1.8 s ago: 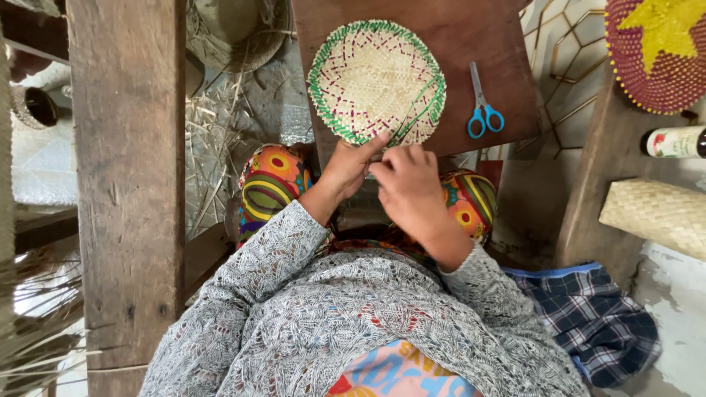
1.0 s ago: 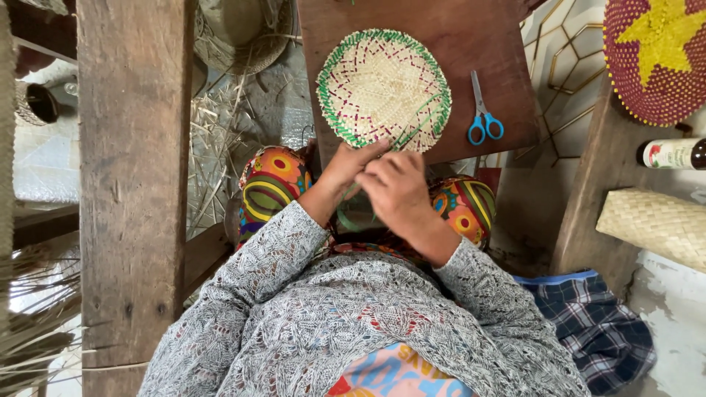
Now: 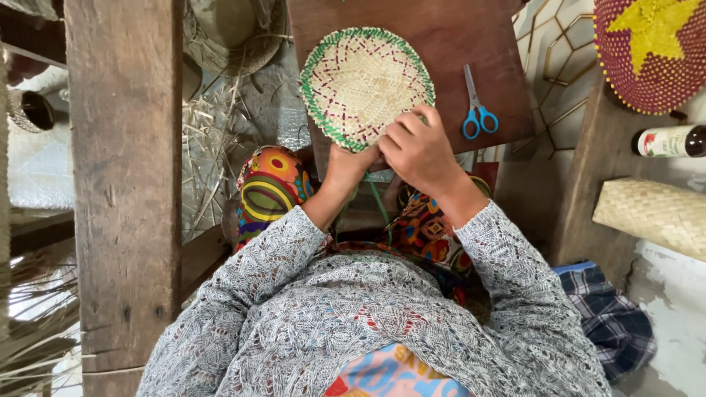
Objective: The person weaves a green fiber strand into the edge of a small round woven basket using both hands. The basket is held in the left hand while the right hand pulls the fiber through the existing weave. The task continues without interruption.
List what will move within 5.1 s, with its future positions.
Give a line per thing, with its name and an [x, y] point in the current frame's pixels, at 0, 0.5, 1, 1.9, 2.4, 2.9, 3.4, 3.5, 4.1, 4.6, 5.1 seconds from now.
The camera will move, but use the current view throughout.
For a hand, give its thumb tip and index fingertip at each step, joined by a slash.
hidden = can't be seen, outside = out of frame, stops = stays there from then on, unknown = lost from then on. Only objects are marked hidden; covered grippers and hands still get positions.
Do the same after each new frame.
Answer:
small round woven basket: [367, 89] [362, 86] [364, 88] [371, 90] [369, 86] [371, 90] [372, 92] [372, 91] [381, 98] [377, 96] [384, 97]
green fiber strand: [373, 185] [368, 175] [353, 190] [387, 198] [380, 193] [367, 164] [361, 174] [361, 178] [363, 186] [386, 199] [385, 215]
right hand: [378, 139]/[388, 142] [411, 132]/[413, 126] [354, 179]/[354, 177] [379, 144]/[390, 144] [380, 145]/[385, 143] [341, 193]/[346, 191] [333, 207]/[333, 203] [324, 217]/[325, 212] [316, 234]/[325, 232] [393, 144]/[393, 139] [404, 148]/[406, 146]

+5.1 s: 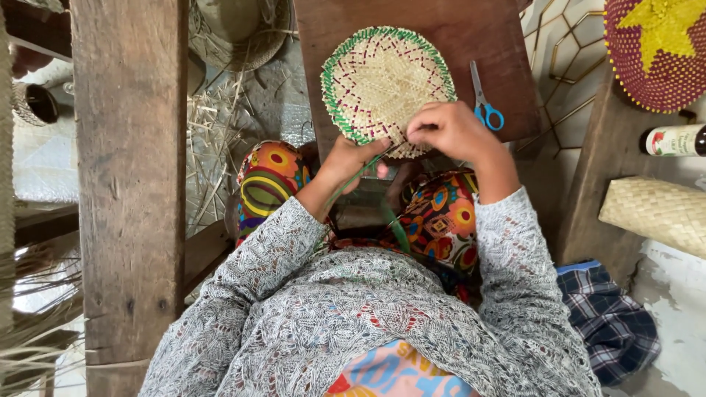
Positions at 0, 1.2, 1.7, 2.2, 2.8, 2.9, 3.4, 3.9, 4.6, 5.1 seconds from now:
green fiber strand: [387, 210] [410, 138] [403, 137] [404, 136] [403, 138] [403, 138] [409, 133] [409, 129] [408, 135] [411, 137]
right hand: [407, 143]/[409, 140] [505, 68]/[491, 70] [455, 90]/[457, 90] [436, 106]/[441, 108] [425, 116]/[434, 117] [424, 118]/[432, 119] [423, 122]/[430, 125] [427, 120]/[435, 120] [416, 123]/[422, 122] [426, 129]/[435, 120]

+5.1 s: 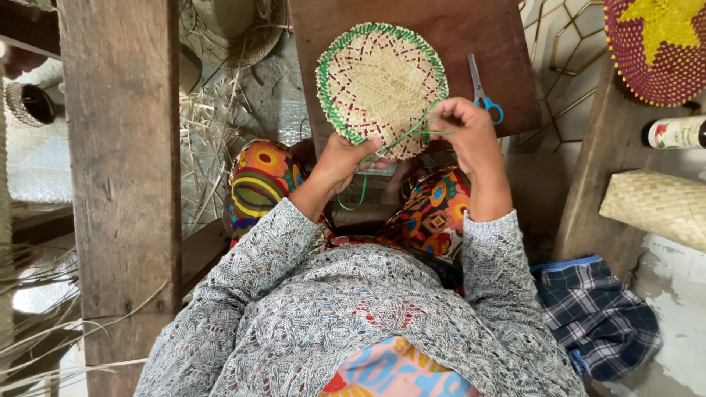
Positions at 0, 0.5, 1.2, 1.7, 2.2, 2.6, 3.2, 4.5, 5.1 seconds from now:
small round woven basket: [382, 90] [384, 89] [379, 80] [377, 78] [376, 73] [384, 77] [391, 81] [387, 84] [380, 79]
green fiber strand: [410, 131] [409, 131] [411, 120] [412, 119] [406, 115] [411, 117] [432, 94] [446, 79] [428, 132]
left hand: [376, 144]/[373, 138] [385, 139]/[383, 134] [376, 139]/[375, 142] [388, 140]/[385, 142] [375, 135]/[381, 135] [378, 137]/[383, 138] [382, 141]/[379, 146] [390, 147]/[397, 160] [389, 143]/[386, 144]
right hand: [426, 123]/[435, 113] [405, 120]/[420, 122] [377, 183]/[380, 158] [386, 149]/[389, 147] [393, 145]/[388, 142] [418, 90]/[416, 99] [416, 101]/[425, 98] [459, 53]/[463, 62] [414, 123]/[412, 112]

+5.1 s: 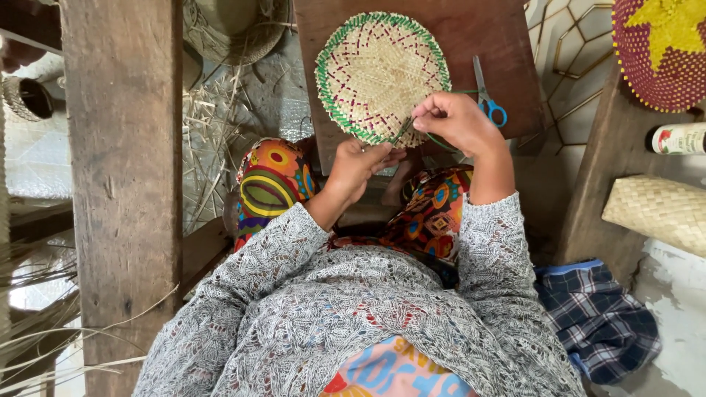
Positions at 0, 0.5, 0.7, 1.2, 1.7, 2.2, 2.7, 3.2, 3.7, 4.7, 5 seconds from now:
small round woven basket: [383, 79] [379, 80] [379, 79] [371, 74] [364, 69] [367, 70] [369, 70] [368, 73] stops
green fiber strand: [430, 133] [426, 99] [452, 80] [425, 80] [405, 56] [405, 55] [404, 58] [404, 59] [374, 159] [365, 176] [363, 177]
left hand: [391, 144]/[388, 145] [390, 146]/[391, 145] [389, 145]/[390, 145] [382, 135]/[379, 143] [386, 127]/[379, 143] [386, 130]/[379, 138] [391, 129]/[384, 141] [389, 131]/[378, 144] [381, 139]/[388, 146] [383, 140]/[391, 145] [382, 145]/[388, 144]
right hand: [416, 125]/[414, 114] [413, 126]/[413, 118] [400, 135]/[402, 135] [377, 163]/[374, 162] [370, 164]/[367, 159] [382, 153]/[380, 149] [368, 156]/[364, 152] [377, 153]/[372, 152] [322, 234]/[327, 232] [363, 191]/[359, 180] [367, 185]/[364, 177]

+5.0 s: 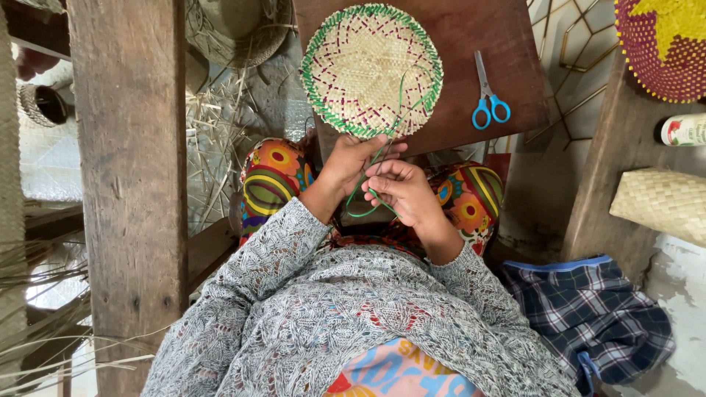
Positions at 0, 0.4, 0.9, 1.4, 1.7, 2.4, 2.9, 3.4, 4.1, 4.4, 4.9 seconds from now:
green fiber strand: [366, 172] [368, 172] [378, 163] [370, 173] [371, 168] [384, 170] [391, 155] [390, 154] [386, 156] [389, 150] [369, 177]
left hand: [385, 140]/[391, 140] [386, 139]/[391, 137] [387, 134]/[389, 143] [387, 138]/[387, 137] [387, 133]/[387, 129] [396, 132]/[387, 122] [395, 138]/[389, 127] [390, 140]/[393, 136] [383, 125]/[392, 128] [378, 125]/[393, 132] [385, 130]/[397, 132]
right hand: [370, 181]/[367, 172] [373, 178]/[369, 172] [370, 173]/[371, 164] [375, 177]/[373, 171] [381, 176]/[376, 169] [438, 131]/[442, 124] [438, 82]/[448, 70] [478, 58]/[474, 98] [394, 175]/[402, 166] [381, 172]/[379, 158] [348, 243]/[342, 238]

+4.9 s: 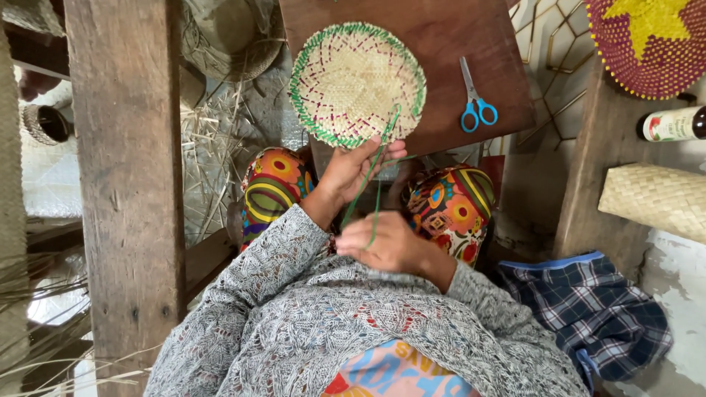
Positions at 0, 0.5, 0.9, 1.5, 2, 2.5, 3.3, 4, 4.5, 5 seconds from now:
small round woven basket: [357, 85] [356, 87] [354, 86] [357, 88] [353, 84] [350, 84] [357, 88] [369, 95] [376, 95] [375, 95]
green fiber strand: [364, 185] [370, 177] [355, 205] [384, 189] [384, 200] [364, 184] [358, 180] [363, 179] [366, 179] [370, 177]
left hand: [379, 139]/[391, 141] [381, 144]/[387, 142] [377, 143]/[380, 144] [375, 146]/[372, 149] [372, 143]/[371, 149] [377, 137]/[376, 136] [375, 144]/[372, 140] [383, 150]/[377, 144] [386, 146]/[380, 137] [389, 145]/[384, 137]
right hand: [344, 250]/[338, 246] [356, 190]/[346, 186] [409, 189]/[401, 184] [377, 139]/[387, 141] [377, 142]/[381, 142] [361, 186]/[361, 186] [341, 208]/[343, 209] [341, 213]/[344, 214] [405, 198]/[400, 199] [400, 144]/[400, 139]

